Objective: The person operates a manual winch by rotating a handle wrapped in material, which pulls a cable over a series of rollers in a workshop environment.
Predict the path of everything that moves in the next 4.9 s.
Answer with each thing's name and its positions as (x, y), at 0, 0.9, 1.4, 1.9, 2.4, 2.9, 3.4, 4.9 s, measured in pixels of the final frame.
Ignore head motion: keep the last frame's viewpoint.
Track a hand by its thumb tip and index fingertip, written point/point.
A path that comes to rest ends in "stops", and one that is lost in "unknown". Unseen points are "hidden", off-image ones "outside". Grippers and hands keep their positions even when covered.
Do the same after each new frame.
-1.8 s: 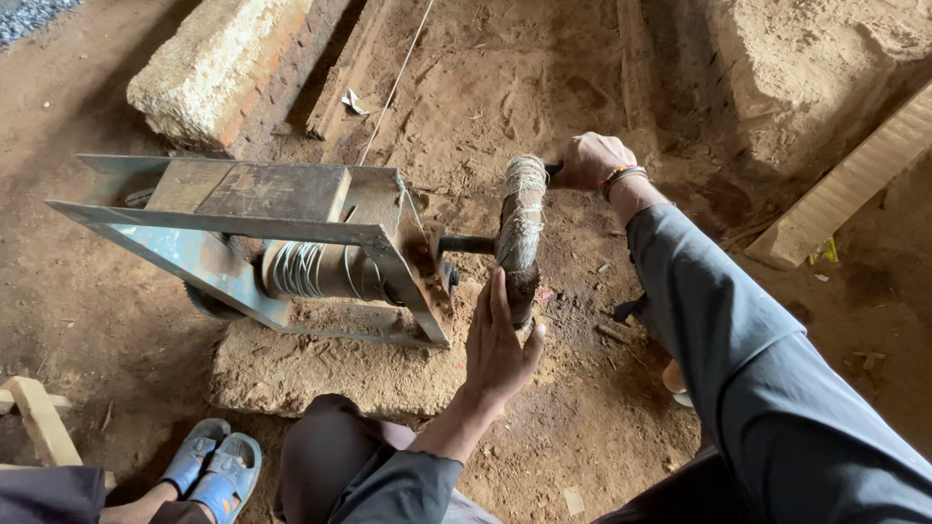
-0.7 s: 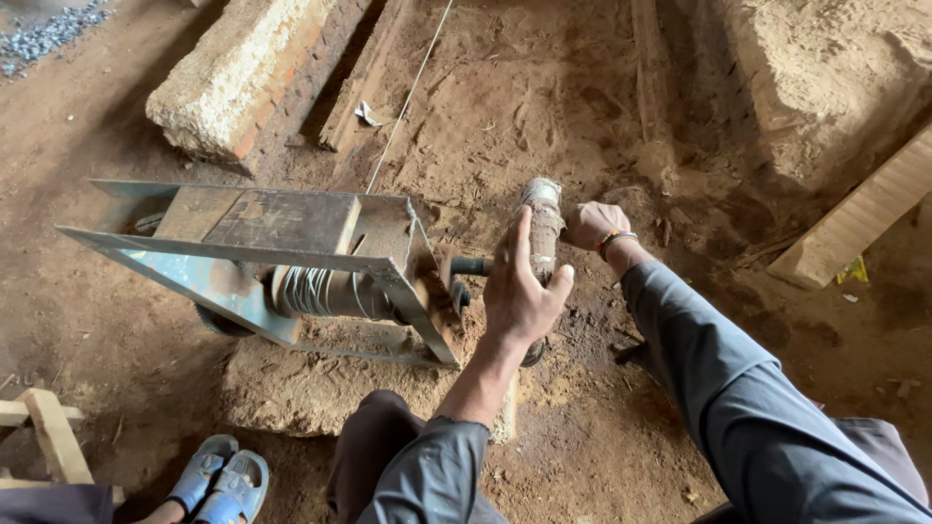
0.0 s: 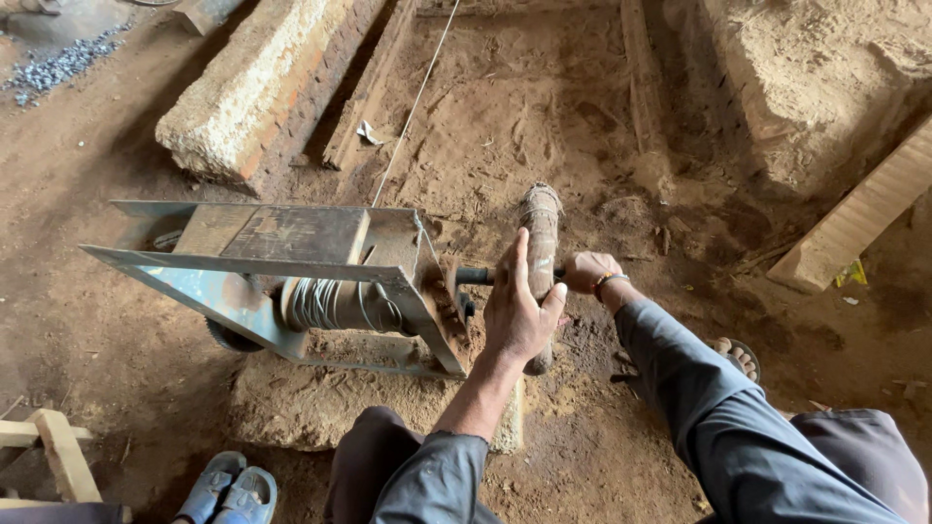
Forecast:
cloth-wrapped winch handwheel with crank handle: (540, 272) (543, 278) (541, 280) (531, 274) (531, 279) (532, 276) (530, 274) (519, 271)
left hand: (558, 287)/(517, 229) (565, 294)/(522, 245) (569, 303)/(525, 253) (553, 282)/(527, 231) (535, 236)/(517, 189) (526, 212)/(513, 174) (546, 207)/(530, 204) (520, 361)/(502, 342)
right hand: (555, 276)/(571, 278) (553, 345)/(575, 338) (557, 352)/(576, 350) (556, 358)/(571, 360) (554, 355)/(564, 363) (547, 343)/(564, 334) (546, 300)/(570, 306) (547, 194)/(575, 219)

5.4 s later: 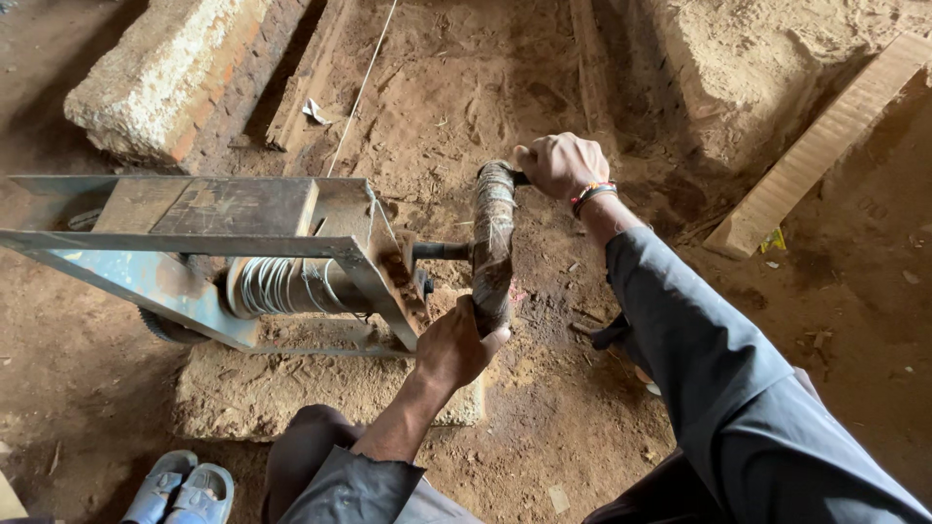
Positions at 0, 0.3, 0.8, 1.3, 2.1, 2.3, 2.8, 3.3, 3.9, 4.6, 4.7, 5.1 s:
left hand: (502, 326)/(471, 307) (501, 333)/(477, 286) (513, 335)/(482, 296) (523, 318)/(478, 279) (520, 236)/(469, 207) (522, 250)/(469, 208) (516, 268)/(469, 223) (520, 274)/(476, 231) (529, 281)/(477, 231) (509, 261)/(469, 198) (509, 254)/(470, 191) (506, 218)/(477, 172)
right hand: (520, 146)/(547, 174) (518, 150)/(546, 171) (519, 162)/(545, 179) (520, 166)/(539, 174) (512, 227)/(529, 242) (513, 239)/(530, 257) (512, 282)/(529, 300) (521, 297)/(539, 320) (524, 311)/(546, 339) (516, 336)/(535, 346) (516, 344)/(533, 345) (530, 337)/(539, 331)

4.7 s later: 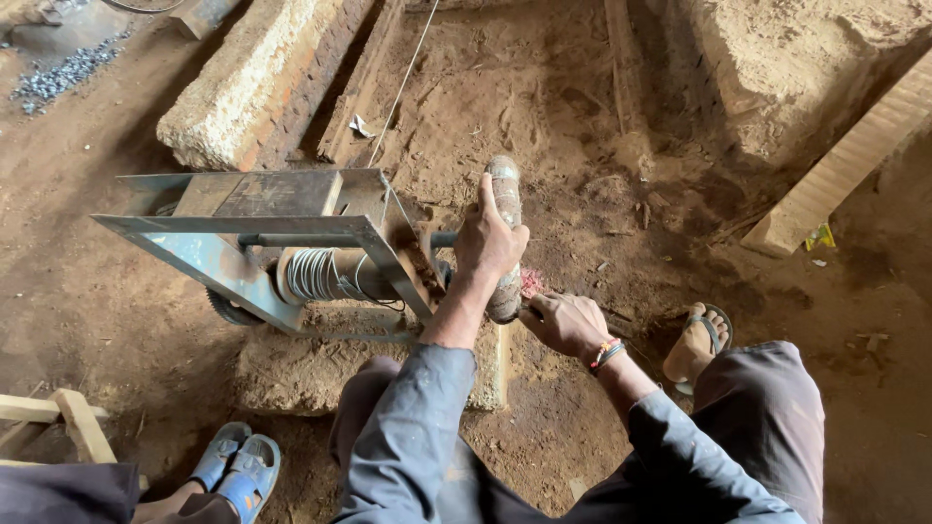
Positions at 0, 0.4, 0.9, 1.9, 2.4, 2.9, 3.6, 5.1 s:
left hand: (515, 228)/(478, 171) (513, 196)/(489, 157) (511, 171)/(498, 157) (496, 319)/(480, 293) (501, 307)/(485, 292) (506, 310)/(487, 307) (509, 309)/(492, 288) (515, 259)/(478, 217)
right hand: (523, 311)/(540, 315) (532, 301)/(541, 296) (517, 261)/(541, 252) (520, 174)/(547, 190) (524, 161)/(550, 171) (517, 166)/(553, 166) (509, 170)/(552, 165) (518, 227)/(546, 224)

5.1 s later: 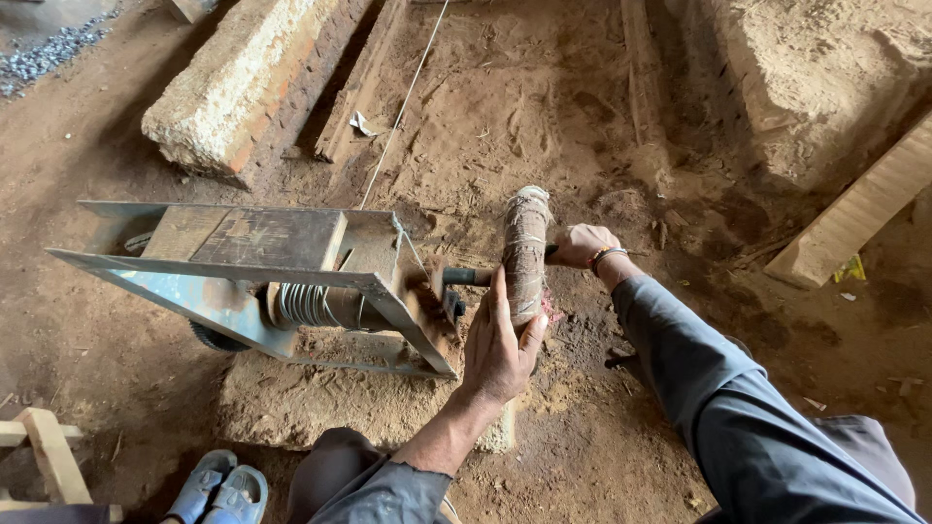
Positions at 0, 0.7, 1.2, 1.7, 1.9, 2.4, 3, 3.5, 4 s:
left hand: (541, 319)/(499, 269) (537, 315)/(494, 266) (534, 312)/(497, 264) (536, 314)/(502, 267) (534, 314)/(502, 267) (561, 325)/(508, 279) (527, 292)/(495, 231) (528, 256)/(496, 195) (519, 231)/(522, 230)
right hand: (537, 261)/(566, 257) (540, 298)/(568, 298) (539, 330)/(565, 326) (543, 347)/(564, 340) (545, 355)/(566, 350) (539, 365)/(563, 358) (537, 370)/(555, 370) (537, 382)/(551, 365) (540, 353)/(547, 336)

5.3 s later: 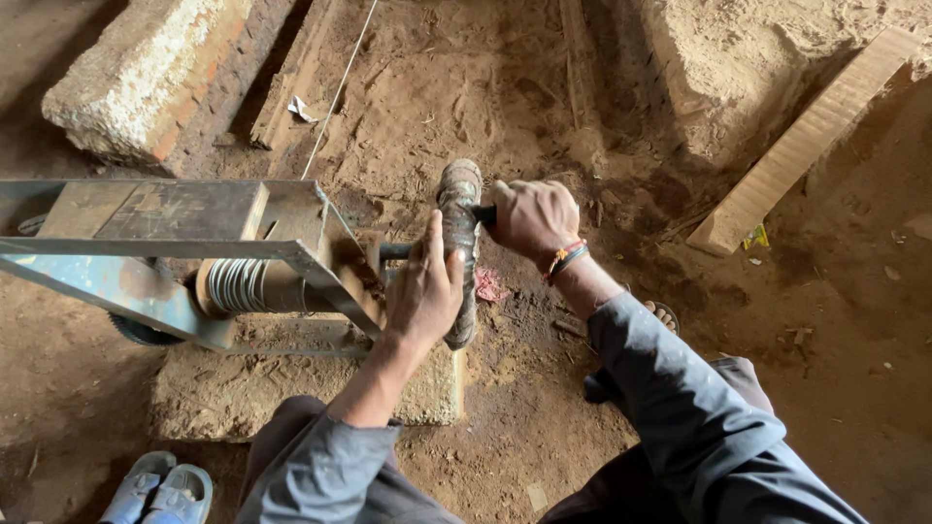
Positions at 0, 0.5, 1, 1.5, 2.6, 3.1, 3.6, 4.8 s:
left hand: (454, 248)/(430, 211) (467, 300)/(423, 249) (486, 317)/(437, 262) (488, 326)/(443, 269) (487, 269)/(458, 227) (486, 255)/(457, 189) (491, 222)/(453, 163) (471, 253)/(447, 211)
right hand: (481, 196)/(512, 216) (488, 174)/(516, 188) (495, 172)/(522, 182) (492, 183)/(523, 180) (502, 195)/(514, 201) (495, 221)/(498, 206) (493, 234)/(501, 237) (497, 287)/(504, 288)

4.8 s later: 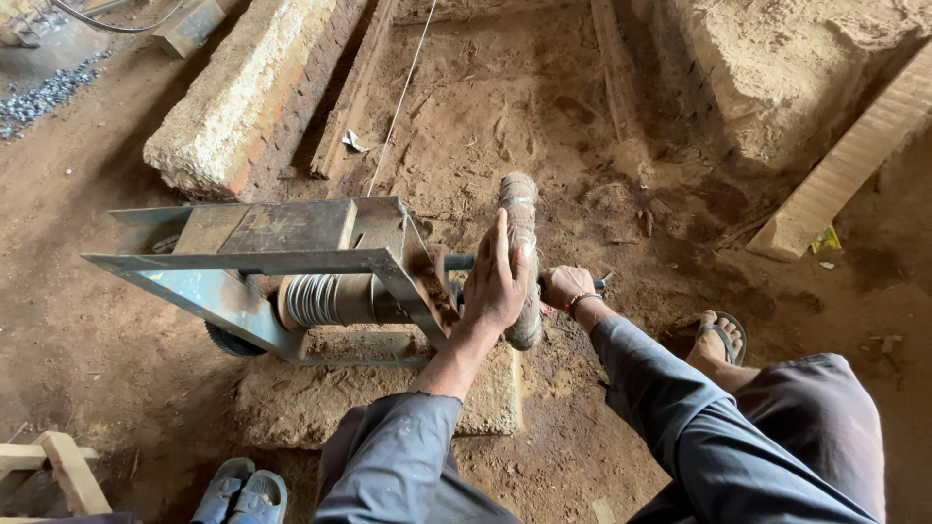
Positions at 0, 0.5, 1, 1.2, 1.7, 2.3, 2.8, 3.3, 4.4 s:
left hand: (522, 247)/(498, 209) (524, 255)/(499, 217) (530, 268)/(507, 229) (536, 273)/(512, 235) (525, 253)/(506, 207) (518, 218)/(507, 178) (515, 195)/(506, 168) (514, 193)/(510, 188) (507, 196)/(487, 171)
right hand: (541, 287)/(548, 288) (542, 302)/(549, 305) (544, 313)/(552, 318) (542, 317)/(553, 325) (521, 333)/(544, 332) (531, 335)/(541, 336) (543, 326)/(541, 306) (536, 305)/(538, 282) (538, 223)/(546, 226)

